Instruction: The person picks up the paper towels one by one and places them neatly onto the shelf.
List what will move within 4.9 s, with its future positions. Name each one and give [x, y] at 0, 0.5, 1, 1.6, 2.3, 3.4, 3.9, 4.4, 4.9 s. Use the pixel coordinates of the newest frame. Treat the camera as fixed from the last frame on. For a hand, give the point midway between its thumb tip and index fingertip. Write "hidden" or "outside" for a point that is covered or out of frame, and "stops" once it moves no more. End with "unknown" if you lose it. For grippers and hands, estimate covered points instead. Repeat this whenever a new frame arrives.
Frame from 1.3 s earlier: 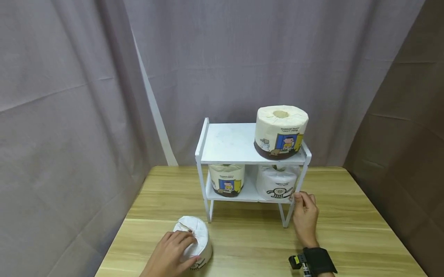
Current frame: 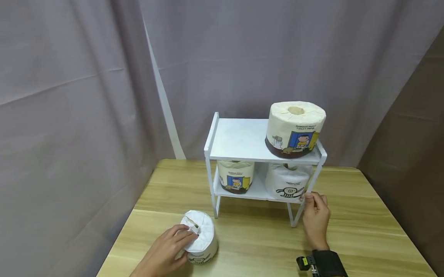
white paper roll with black cartoon print: [198, 237] [196, 240] [204, 235] [204, 240] [202, 227] [204, 213] [210, 211] [209, 201] [212, 194]
left hand: [199, 242] [204, 244] [213, 238] [214, 240] [215, 225] [217, 211] [222, 207] [222, 197] [224, 191]

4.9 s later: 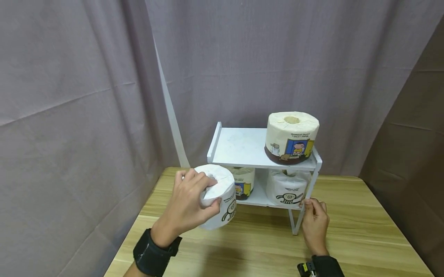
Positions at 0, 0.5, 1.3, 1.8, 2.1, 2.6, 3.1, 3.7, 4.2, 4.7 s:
white paper roll with black cartoon print: [214, 196] [216, 188] [222, 175] [226, 168] [229, 162] [232, 151] [234, 145] [238, 141] stops
left hand: [225, 193] [226, 183] [233, 170] [236, 161] [237, 155] [242, 144] [245, 137] [250, 131] [253, 129] [241, 127]

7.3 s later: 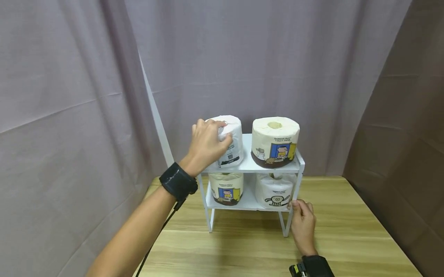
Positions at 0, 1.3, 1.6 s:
left hand: [235, 130] [221, 135] [224, 136]

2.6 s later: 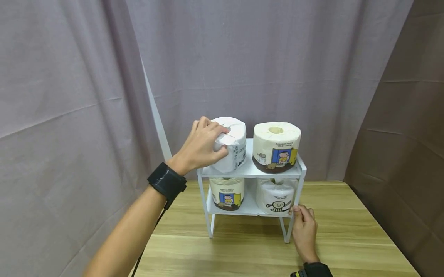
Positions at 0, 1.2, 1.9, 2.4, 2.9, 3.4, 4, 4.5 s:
left hand: [234, 139] [237, 139] [224, 138] [226, 140] [229, 136] [237, 139] [237, 140] [224, 141]

